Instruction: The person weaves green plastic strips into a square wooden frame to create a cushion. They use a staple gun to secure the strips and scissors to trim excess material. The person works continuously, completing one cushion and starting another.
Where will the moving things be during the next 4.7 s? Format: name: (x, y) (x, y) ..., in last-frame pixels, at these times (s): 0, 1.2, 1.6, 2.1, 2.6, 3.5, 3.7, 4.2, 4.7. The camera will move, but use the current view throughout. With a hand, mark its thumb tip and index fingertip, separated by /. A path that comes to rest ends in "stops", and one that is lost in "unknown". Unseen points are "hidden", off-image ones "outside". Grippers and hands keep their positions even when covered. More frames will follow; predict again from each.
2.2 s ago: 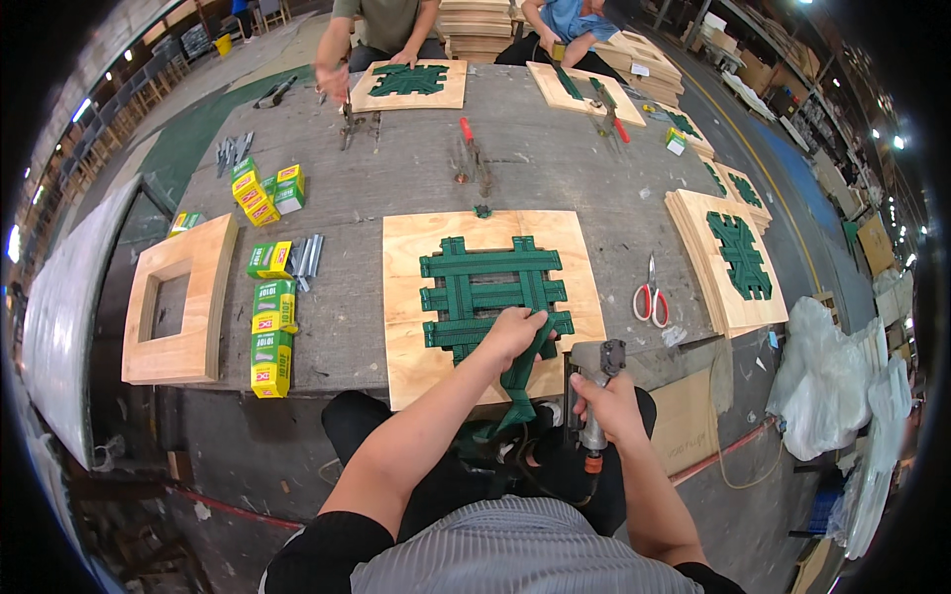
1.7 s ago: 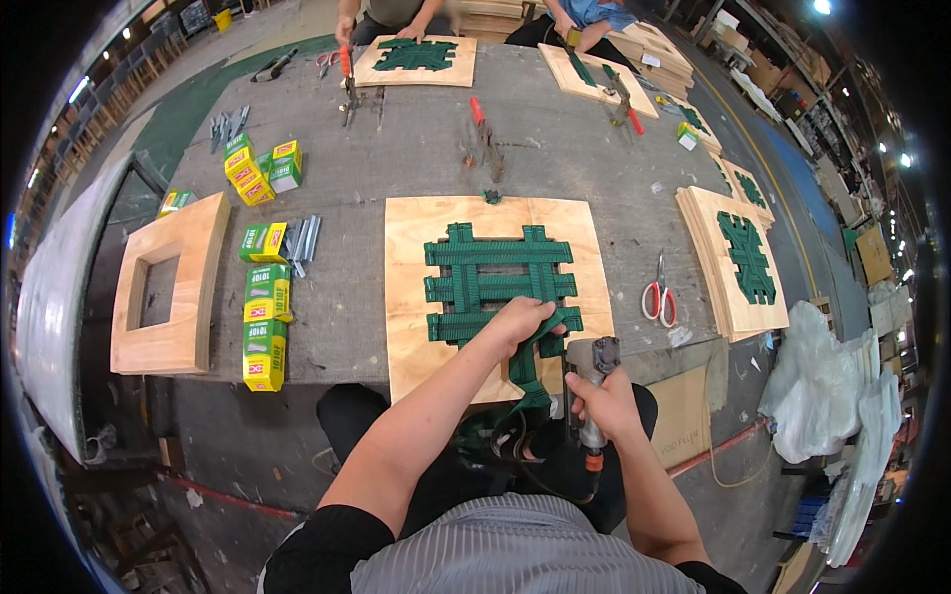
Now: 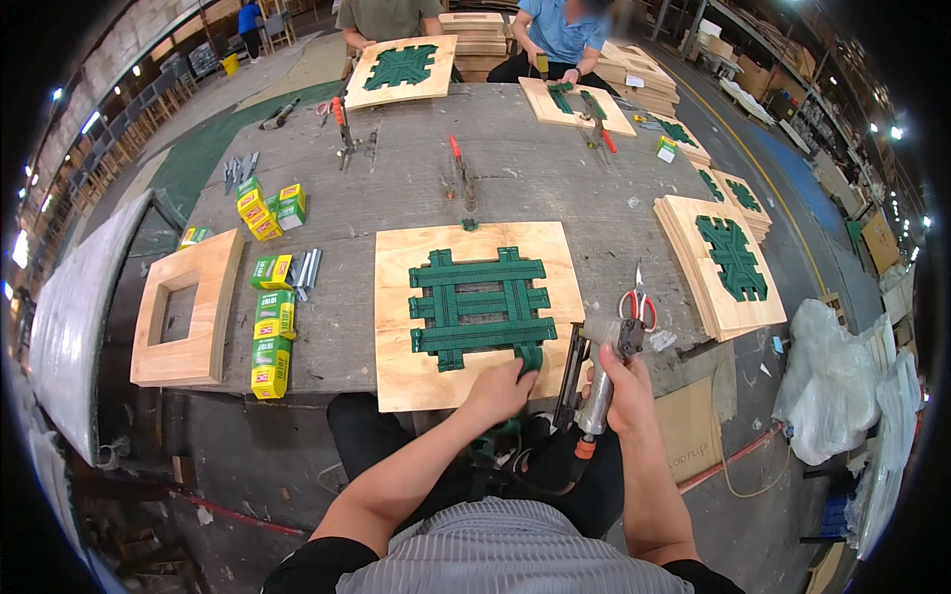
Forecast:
pneumatic staple gun: (597, 380) (590, 395) (608, 397) (617, 393) (608, 386) (619, 381) (622, 390) (630, 400) (629, 407)
strip of staples: hidden hidden hidden hidden (331, 323) (577, 363) (626, 387) hidden hidden
left hand: (532, 368)/(521, 367) (564, 460)/(557, 409) (326, 300)/(307, 295) (293, 294)/(287, 291) (323, 338)/(316, 339) (543, 383)/(554, 362) (610, 405)/(621, 387) (617, 401)/(624, 381) (627, 379)/(629, 365)
right hand: (605, 344)/(598, 349) (629, 330)/(594, 344) (656, 338)/(622, 348) (667, 349)/(629, 360) (655, 342)/(624, 350) (661, 358)/(628, 358) (660, 366)/(633, 357) (652, 380)/(626, 365) (648, 381)/(620, 367)

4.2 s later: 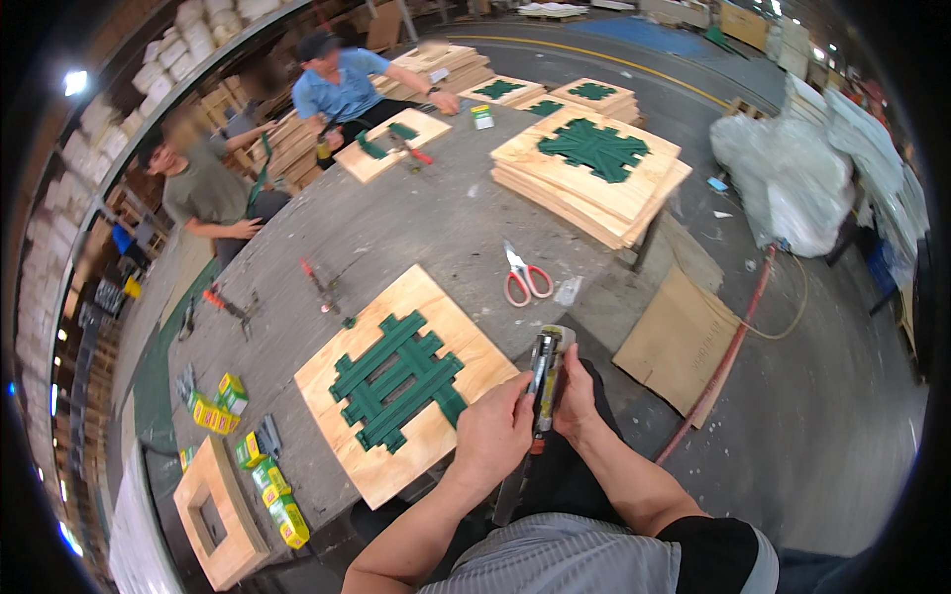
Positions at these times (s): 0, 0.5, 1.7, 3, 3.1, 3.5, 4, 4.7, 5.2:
pneumatic staple gun: (545, 386) (547, 392) (501, 405) (469, 325) stops
red-handled scissors: (523, 276) (523, 276) (523, 276) (517, 274) (518, 273) (515, 358) (488, 384) (481, 394) (530, 300)
long green webbing strap: (452, 405) (452, 405) (452, 405) (422, 416) (422, 418) (419, 422) (419, 426) (417, 433) (376, 439)
left hand: (528, 399)/(526, 375) (527, 372)/(518, 361) (502, 418)/(502, 409) (403, 378)/(418, 380) (402, 378)/(418, 381) (401, 382)/(416, 387) (405, 386)/(419, 390) (405, 394)/(419, 399) (354, 419)/(363, 411)
right hand: (575, 343)/(541, 349) (567, 349)/(528, 358) (522, 370)/(505, 385) (524, 294)/(532, 269) (528, 290)/(531, 261) (524, 372)/(515, 342) (505, 392)/(491, 367) (496, 401)/(481, 382) (530, 300)/(530, 282)

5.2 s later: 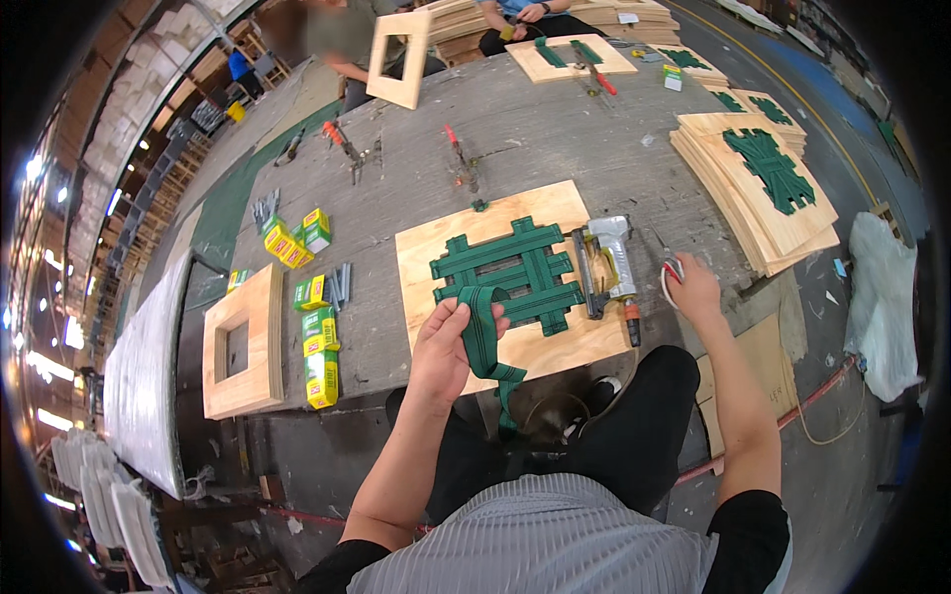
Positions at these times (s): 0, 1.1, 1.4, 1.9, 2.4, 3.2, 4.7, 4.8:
long green webbing strap: (481, 339) (516, 358) (507, 357) (526, 348) (509, 326) (500, 296) (510, 318) (508, 318)
left hand: (459, 306)/(473, 301) (518, 385)/(531, 396) (488, 294)/(498, 293) (501, 283)/(496, 278) (505, 293)/(499, 291) (484, 250)/(486, 253) (493, 252)/(492, 257) (491, 253)/(489, 252)
right hand: (668, 272)/(675, 256) (532, 397)/(523, 413) (527, 425)/(522, 435) (547, 419)/(549, 415) (501, 306)/(504, 302) (511, 319)/(506, 313) (505, 256)/(504, 246) (506, 256)/(505, 248)

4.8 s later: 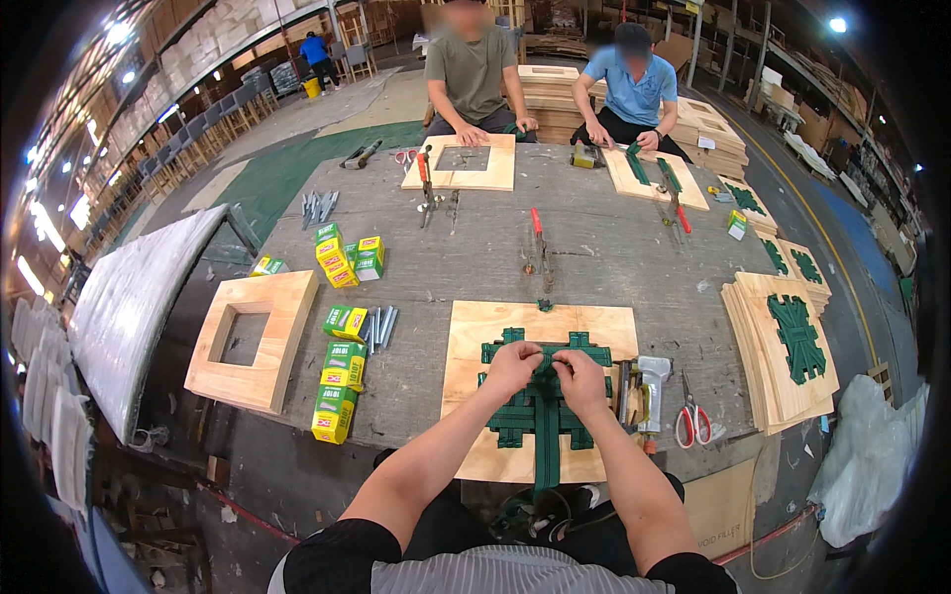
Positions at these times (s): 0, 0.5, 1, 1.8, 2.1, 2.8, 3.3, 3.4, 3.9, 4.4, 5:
pneumatic staple gun: (645, 396) (645, 396) (645, 396) (643, 399) (652, 391) (570, 364) (562, 362) (563, 363) (555, 360) (563, 362) (613, 369)
left hand: (544, 356)/(541, 353) (541, 350)/(538, 342) (552, 367)/(547, 340) (551, 365)/(547, 337) (551, 364)/(548, 336) (554, 366)/(552, 339) (550, 360)/(549, 340) (548, 360)/(548, 344) (546, 362)/(544, 354) (545, 364)/(544, 356) (526, 378)/(531, 374)
right hand: (556, 363)/(558, 355) (555, 348)/(555, 345) (554, 333)/(557, 333) (644, 394)/(648, 392) (648, 383)/(654, 378) (562, 333)/(569, 334) (553, 335)/(563, 332) (552, 335)/(561, 334) (548, 335)/(555, 337) (553, 336)/(559, 339) (615, 331)/(614, 338)

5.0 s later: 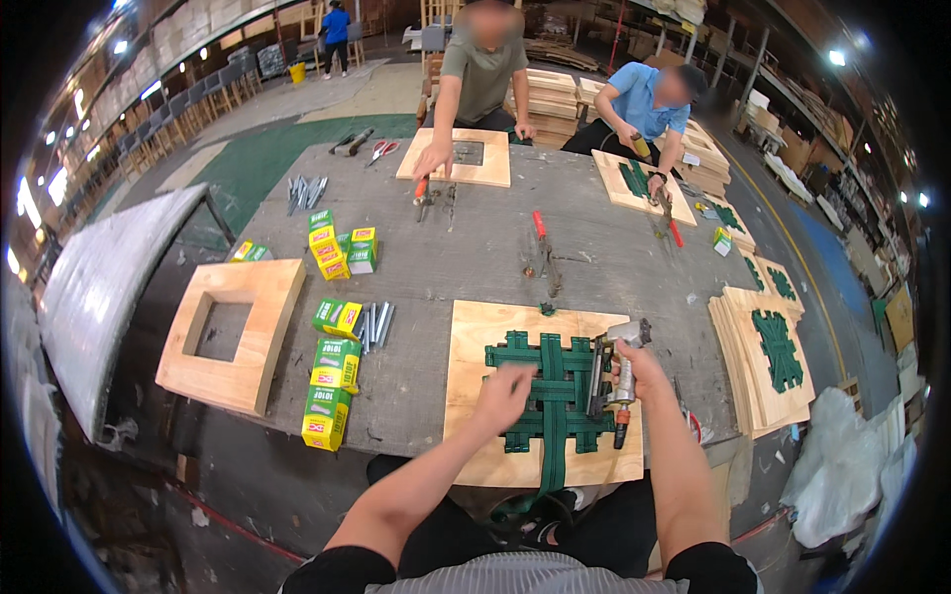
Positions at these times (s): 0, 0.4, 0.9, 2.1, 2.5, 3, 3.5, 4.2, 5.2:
long green webbing strap: (554, 438) (545, 449) (550, 462) (546, 474) (546, 474) (546, 477) (544, 482) (540, 461) (546, 456)
left hand: (532, 382)/(536, 378) (533, 506)/(523, 487) (557, 506)/(565, 517) (528, 490)/(564, 452) (523, 481)/(564, 456) (523, 481)/(562, 459) (529, 484)/(561, 463) (543, 491)/(531, 484) (550, 484)/(550, 461)
right hand: (615, 337)/(613, 345) (628, 351)/(635, 364) (590, 430)/(579, 442) (539, 486)/(532, 495) (541, 488)/(535, 499) (541, 493)/(534, 505) (539, 499)/(534, 509) (536, 489)/(532, 490) (625, 428)/(627, 426)

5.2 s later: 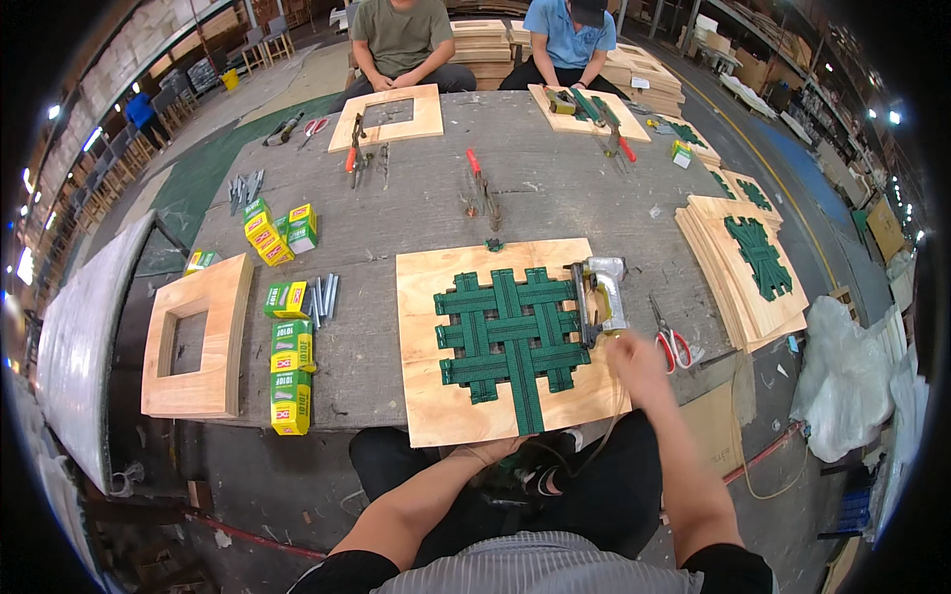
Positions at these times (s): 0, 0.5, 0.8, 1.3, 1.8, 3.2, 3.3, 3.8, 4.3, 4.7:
pneumatic staple gun: (600, 300) (612, 302) (600, 389) (559, 424) (553, 428) (570, 423) (566, 421) (560, 424) (551, 424) (543, 426)
long green webbing strap: (526, 401) (533, 402) (539, 404) (542, 406) (542, 404) (507, 404) stops
left hand: (536, 431)/(532, 406) (537, 437)/(534, 412) (526, 429)/(529, 406) (500, 407)/(518, 393) (502, 408)/(515, 394) (525, 346)/(531, 364) (527, 339)/(533, 359) stops
right hand: (603, 357)/(605, 356) (606, 292)/(613, 289) (592, 361)/(599, 358) (543, 414)/(549, 409) (537, 421)/(542, 416) (552, 410)/(558, 405) (546, 409)/(553, 405) (539, 413)/(548, 410) (530, 415)/(538, 412) (523, 416)/(530, 408)

